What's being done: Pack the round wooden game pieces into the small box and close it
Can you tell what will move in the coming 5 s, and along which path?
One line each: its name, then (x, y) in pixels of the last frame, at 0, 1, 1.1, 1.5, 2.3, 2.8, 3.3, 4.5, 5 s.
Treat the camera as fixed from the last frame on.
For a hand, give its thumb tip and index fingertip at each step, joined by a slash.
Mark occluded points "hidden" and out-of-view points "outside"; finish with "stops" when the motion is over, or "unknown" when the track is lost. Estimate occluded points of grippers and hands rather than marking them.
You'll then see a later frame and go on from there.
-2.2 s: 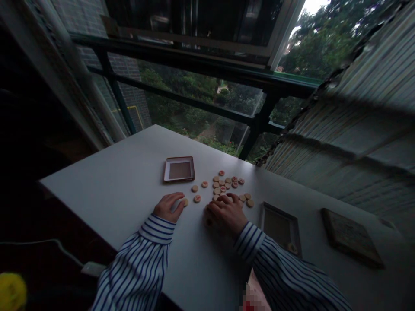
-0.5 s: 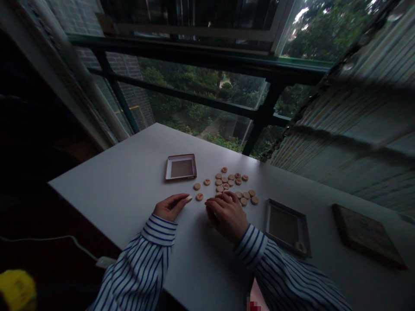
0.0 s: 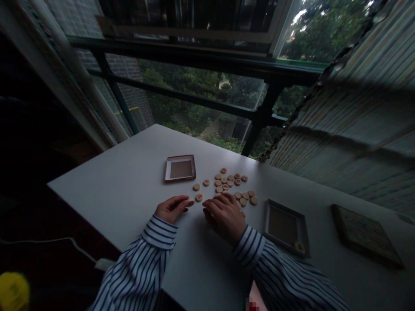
round wooden piece with red character: (191, 203) (198, 215) (198, 217) stops
left hand: (189, 201)/(189, 198) (190, 201)/(189, 199) (188, 200)/(187, 198) (189, 201)/(189, 199) (202, 191)/(202, 186) (226, 182)/(229, 179) (224, 191)/(228, 187) (226, 196)/(232, 190) (237, 208)/(239, 194)
right hand: (207, 210)/(203, 206) (201, 217)/(202, 216) (201, 217)/(203, 216) (200, 217)/(203, 217) (238, 201)/(234, 196) (244, 200)/(242, 198) (239, 209)/(237, 206) (239, 203)/(239, 201) (244, 199)/(243, 198)

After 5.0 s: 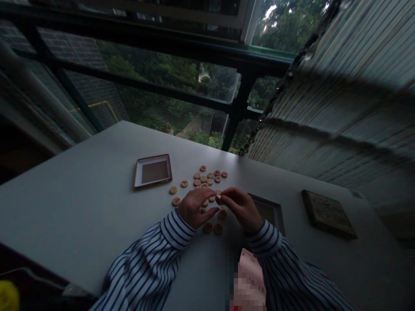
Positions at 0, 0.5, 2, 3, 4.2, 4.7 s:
round wooden piece with dark character: (219, 198) (218, 201) (220, 200) (265, 213) (264, 216) (263, 216)
left hand: (217, 208)/(217, 194) (216, 207)/(218, 197) (220, 207)/(220, 197) (267, 218)/(266, 209) (265, 218)/(261, 210) (264, 218)/(262, 214)
right hand: (222, 199)/(222, 197) (223, 198)/(221, 199) (267, 201)/(260, 196) (275, 215)/(270, 212) (268, 218)/(266, 217) (267, 218)/(264, 217)

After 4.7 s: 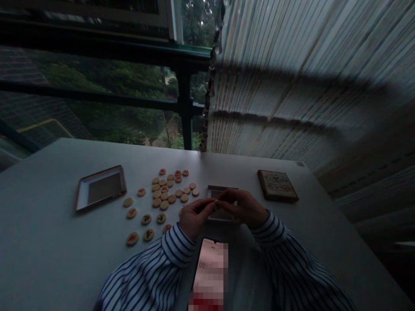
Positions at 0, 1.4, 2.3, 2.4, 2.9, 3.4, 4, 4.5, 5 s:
round wooden piece with dark character: (216, 203) (214, 204) (228, 211) (228, 211) (226, 214) (227, 215) hidden hidden hidden
left hand: (216, 205)/(216, 201) (212, 203)/(212, 200) (208, 208)/(213, 202) stops
right hand: (218, 204)/(217, 203) (220, 209)/(217, 203) (231, 214)/(229, 211) (231, 215)/(229, 213) (229, 217)/(228, 215) (229, 214)/(228, 213) (231, 213)/(229, 217) stops

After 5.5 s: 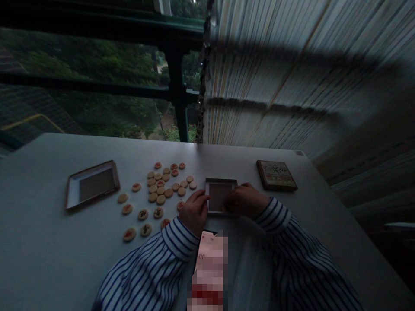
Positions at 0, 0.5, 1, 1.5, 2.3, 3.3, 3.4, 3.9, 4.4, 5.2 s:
left hand: (204, 202)/(211, 197) (204, 202)/(211, 197) (204, 203)/(211, 197) (204, 203)/(211, 197) (204, 202)/(211, 197) (204, 202)/(210, 197) (204, 202)/(210, 197) (206, 200)/(210, 192) (194, 205)/(197, 197) (168, 182)/(172, 175)
right hand: (229, 206)/(226, 209) (230, 207)/(227, 210) (233, 203)/(229, 204) (235, 204)/(231, 205) (235, 203)/(230, 204) (229, 207)/(227, 211) (230, 206)/(228, 209) (235, 192)/(231, 193) (231, 192)/(226, 188) (204, 190)/(202, 187)

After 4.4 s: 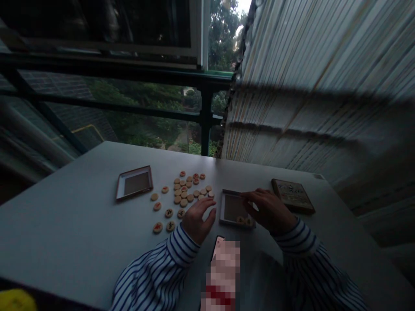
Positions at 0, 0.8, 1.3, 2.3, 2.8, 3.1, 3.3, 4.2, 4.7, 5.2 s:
round wooden piece with red character: hidden hidden hidden (204, 191) (202, 193) (203, 192) (202, 193) (206, 195) (209, 200) hidden
left hand: (214, 210)/(216, 203) (193, 187)/(196, 183) (192, 193)/(196, 189) (200, 197)/(202, 190) (203, 197)/(204, 191) (204, 197)/(204, 191) (203, 197)/(203, 190) (195, 192)/(197, 189) (194, 196)/(198, 191) (194, 198)/(196, 192)
right hand: (246, 203)/(241, 200) (222, 198)/(220, 195) (209, 194)/(211, 194) (206, 193)/(206, 192) (204, 191)/(204, 193) (204, 193)/(204, 191) (204, 193)/(204, 191) (207, 198)/(208, 194) (209, 197)/(211, 197) (209, 197)/(212, 198)

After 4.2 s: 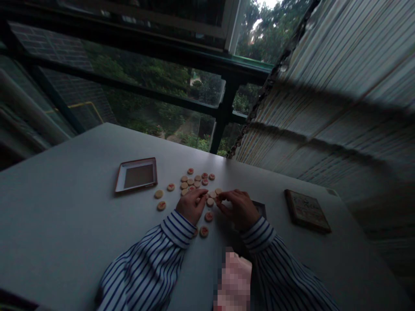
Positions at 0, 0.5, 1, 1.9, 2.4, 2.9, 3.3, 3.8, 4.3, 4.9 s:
round wooden piece with red character: hidden hidden hidden hidden (201, 192) (202, 189) (204, 192) (206, 198) (208, 200) (200, 211)
left hand: (206, 196)/(209, 192) (204, 199)/(208, 195) (202, 201)/(205, 195) (202, 200)/(203, 196) (203, 193)/(202, 188) (202, 189)/(201, 184) (203, 190)/(202, 185) (208, 196)/(207, 192) (209, 200)/(208, 195) (195, 187)/(195, 184)
right hand: (219, 204)/(219, 199) (220, 203)/(221, 202) (221, 203)/(223, 204) (220, 204)/(218, 199) (221, 202)/(218, 196) (220, 202)/(217, 196) (219, 202)/(216, 196) (215, 204)/(213, 196) (209, 208)/(208, 202) (203, 215)/(203, 212)

